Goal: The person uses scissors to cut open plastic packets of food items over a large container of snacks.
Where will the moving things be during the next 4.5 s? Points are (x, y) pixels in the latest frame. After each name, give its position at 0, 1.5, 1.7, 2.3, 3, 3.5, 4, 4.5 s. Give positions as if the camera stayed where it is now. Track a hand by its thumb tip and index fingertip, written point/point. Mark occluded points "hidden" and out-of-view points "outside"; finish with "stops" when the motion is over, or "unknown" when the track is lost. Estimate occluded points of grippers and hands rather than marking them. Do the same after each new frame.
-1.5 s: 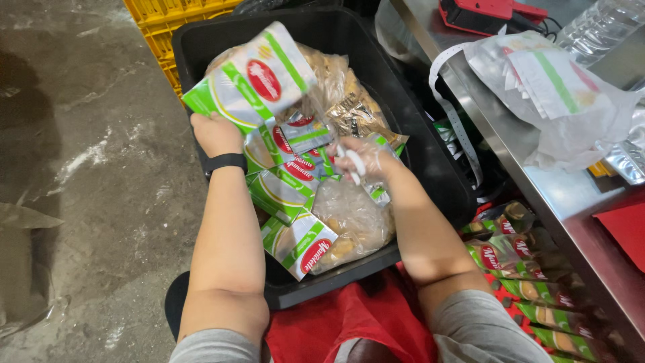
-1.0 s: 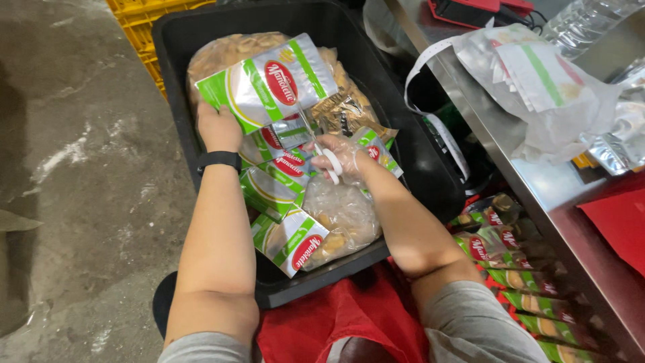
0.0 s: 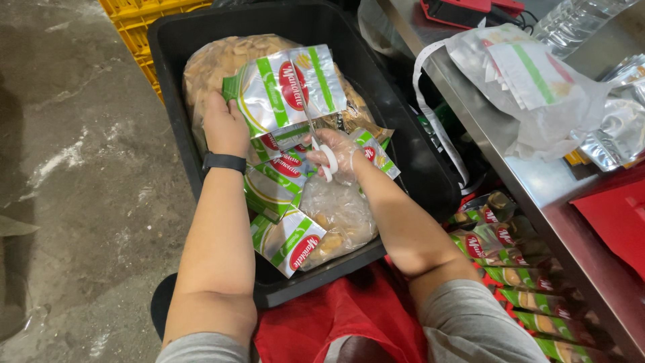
white-handled scissors: (315, 141) (391, 122) (385, 118) (396, 112) (378, 129) (381, 107) (397, 107) (342, 120)
green and silver Manolette packet: (284, 89) (277, 137) (254, 137) stops
green and silver Manolette packet: (373, 154) (373, 154) (373, 154) (358, 131) (264, 95) (285, 140) (294, 116) (313, 132)
shiny foil-backed Manolette packet: (358, 116) (358, 116) (358, 116) (358, 116) (358, 116) (340, 116) (357, 113) (328, 146)
left hand: (233, 101)/(227, 97) (271, 140)/(272, 118) (307, 173)/(311, 164) (313, 129)/(314, 123) (238, 112)/(230, 105) (262, 128)/(252, 113) (273, 131)/(273, 118) (325, 137)/(318, 124)
right hand: (308, 157)/(306, 142) (375, 137)/(393, 126) (373, 138)/(390, 126) (377, 125)/(400, 108) (373, 154)/(386, 146) (375, 120)/(390, 100) (385, 112)/(409, 97) (329, 134)/(348, 114)

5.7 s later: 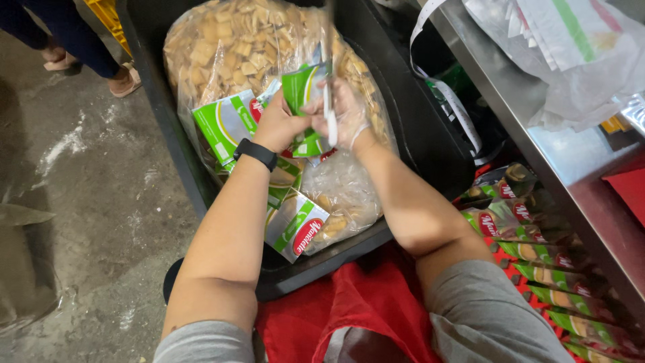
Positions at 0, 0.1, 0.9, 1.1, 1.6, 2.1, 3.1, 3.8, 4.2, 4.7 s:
white-handled scissors: (329, 81) (337, 79) (349, 79) (350, 79) (344, 77) (314, 77) (305, 89) (303, 91) (299, 91) (350, 48)
green and silver Manolette packet: (306, 106) (312, 106) (295, 102) (286, 89) (297, 117) (295, 118) (295, 113) (298, 117) (299, 115) (283, 84)
shiny foil-backed Manolette packet: (310, 126) (316, 129) (287, 123) (294, 120) (304, 125) (302, 128) hidden hidden hidden hidden
left hand: (314, 117)/(307, 87) (311, 125)/(307, 89) (255, 117)/(252, 92) (255, 118)/(246, 93) (275, 127)/(263, 101) (277, 119)/(272, 101) (280, 107)/(267, 91) (285, 115)/(277, 109) (288, 119)/(281, 111) (250, 100)/(241, 99)
right hand: (316, 111)/(322, 81) (321, 111)/(327, 79) (340, 105)/(351, 79) (347, 102)/(356, 76) (349, 104)/(352, 80) (321, 109)/(325, 76) (323, 111)/(320, 85) (325, 115)/(319, 90) (320, 114)/(317, 88) (340, 89)/(357, 55)

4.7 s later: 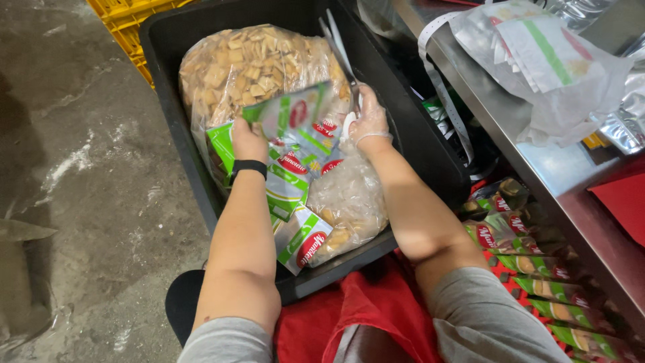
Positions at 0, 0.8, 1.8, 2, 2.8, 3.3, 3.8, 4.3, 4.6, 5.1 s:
white-handled scissors: (350, 79) (331, 105) (301, 131) (301, 129) (328, 111) (304, 135) stops
green and silver Manolette packet: (287, 109) (268, 101) (282, 116) (282, 114) (217, 83) (207, 71) (210, 70) (210, 69) (212, 68) (220, 56)
left hand: (256, 123)/(247, 122) (229, 114)/(224, 108) (256, 128)/(248, 124) (255, 128)/(249, 121) (202, 111)/(205, 105) (200, 108)/(202, 102) (202, 105)/(205, 101) stops
right hand: (340, 115)/(356, 85) (318, 142)/(326, 109) (312, 166)/(316, 138) (313, 165)/(315, 137) (328, 133)/(319, 117) (322, 152)/(301, 148) (321, 151)/(302, 149) (321, 153)/(299, 150) (321, 153)/(299, 149) (327, 149)/(300, 145)

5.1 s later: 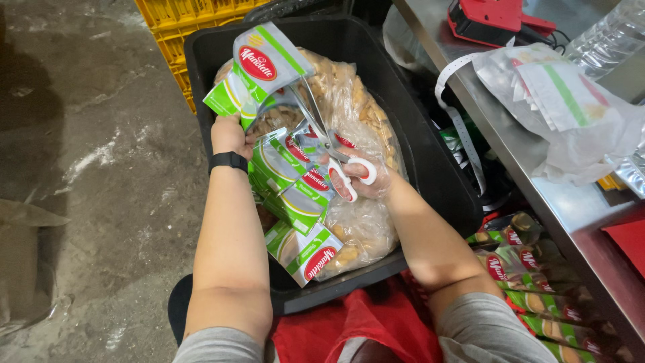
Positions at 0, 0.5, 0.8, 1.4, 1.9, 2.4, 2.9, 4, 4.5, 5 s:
white-handled scissors: (331, 151) (333, 153) (332, 146) (332, 145) (331, 147) (331, 151) (338, 151) (346, 142) (325, 162) (331, 153)
green and silver Manolette packet: (257, 73) (292, 95) (296, 93) (296, 90) (295, 91) (296, 83) (310, 97) (236, 75) (263, 77) (293, 93)
left hand: (236, 111)/(237, 110) (250, 109)/(246, 98) (254, 105)/(249, 97) (252, 106)/(247, 99) (251, 105)/(246, 97) (247, 101)/(240, 87) (268, 108)/(262, 96) (222, 101)/(220, 86) (242, 104)/(245, 87) (253, 110)/(246, 86)
right hand: (349, 168)/(323, 162) (336, 169)/(321, 154) (328, 173)/(321, 150) (327, 171)/(322, 150) (326, 172)/(321, 152) (322, 177)/(322, 155) (326, 169)/(330, 149) (346, 164)/(335, 149) (338, 186)/(311, 170) (328, 181)/(318, 155)

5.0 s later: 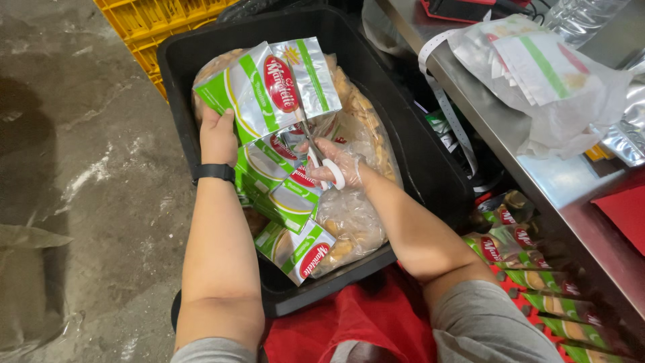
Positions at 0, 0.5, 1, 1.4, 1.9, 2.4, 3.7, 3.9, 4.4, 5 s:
white-handled scissors: (312, 146) (312, 144) (311, 146) (313, 145) (316, 139) (321, 133) (335, 122) (334, 124) (358, 118) (350, 209)
green and silver Manolette packet: (268, 89) (265, 89) (266, 76) (273, 83) (285, 86) (293, 95) (303, 113) (302, 114) (250, 139) (245, 148)
left hand: (229, 111)/(219, 87) (228, 108)/(220, 88) (222, 107)/(213, 86) (228, 108)/(216, 83) (238, 105)/(235, 94) (246, 108)/(243, 97) (273, 118)/(271, 103) (271, 119)/(269, 104) (236, 139)/(201, 113) (282, 188)/(279, 163)
right hand: (312, 175)/(300, 150) (311, 176)/(300, 150) (305, 178)/(303, 152) (307, 177)/(304, 152) (308, 170)/(309, 148) (312, 161)/(313, 144) (319, 144)/(322, 128) (316, 146)/(319, 134) (339, 139)/(352, 124) (353, 209)/(346, 203)

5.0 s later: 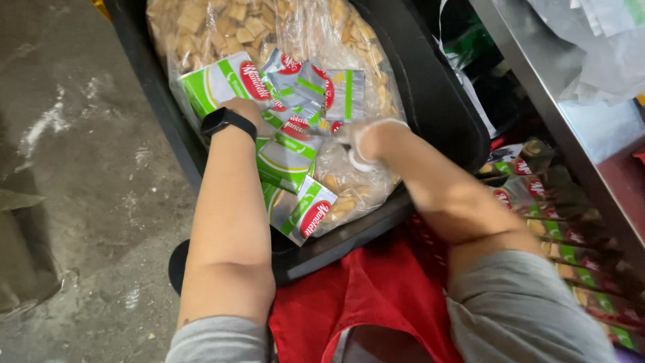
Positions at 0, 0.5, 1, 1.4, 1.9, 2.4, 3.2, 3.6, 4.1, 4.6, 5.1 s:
silver and green packet top strips: (336, 93) (336, 93) (318, 88) (317, 80) (320, 83) (309, 82) (305, 80) (343, 50) (334, 86) (327, 91) (321, 88)
left hand: (274, 137)/(267, 107) (275, 139)/(260, 119) (267, 124)/(261, 121) (265, 122)/(261, 121) (264, 119)/(260, 119) (265, 120)/(262, 122) (265, 119)/(263, 120) (266, 119)/(263, 120) (266, 122)/(262, 120) (265, 121)/(263, 120) (270, 128)/(265, 121)
right hand: (358, 158)/(348, 150) (371, 163)/(356, 146) (342, 99)/(326, 79) (324, 119)/(322, 75) (310, 100)/(334, 79) (327, 86)/(318, 66) (322, 80)/(300, 66) (352, 66)/(360, 53) (343, 99)/(361, 90) (323, 112)/(348, 89) (331, 102)/(345, 71)

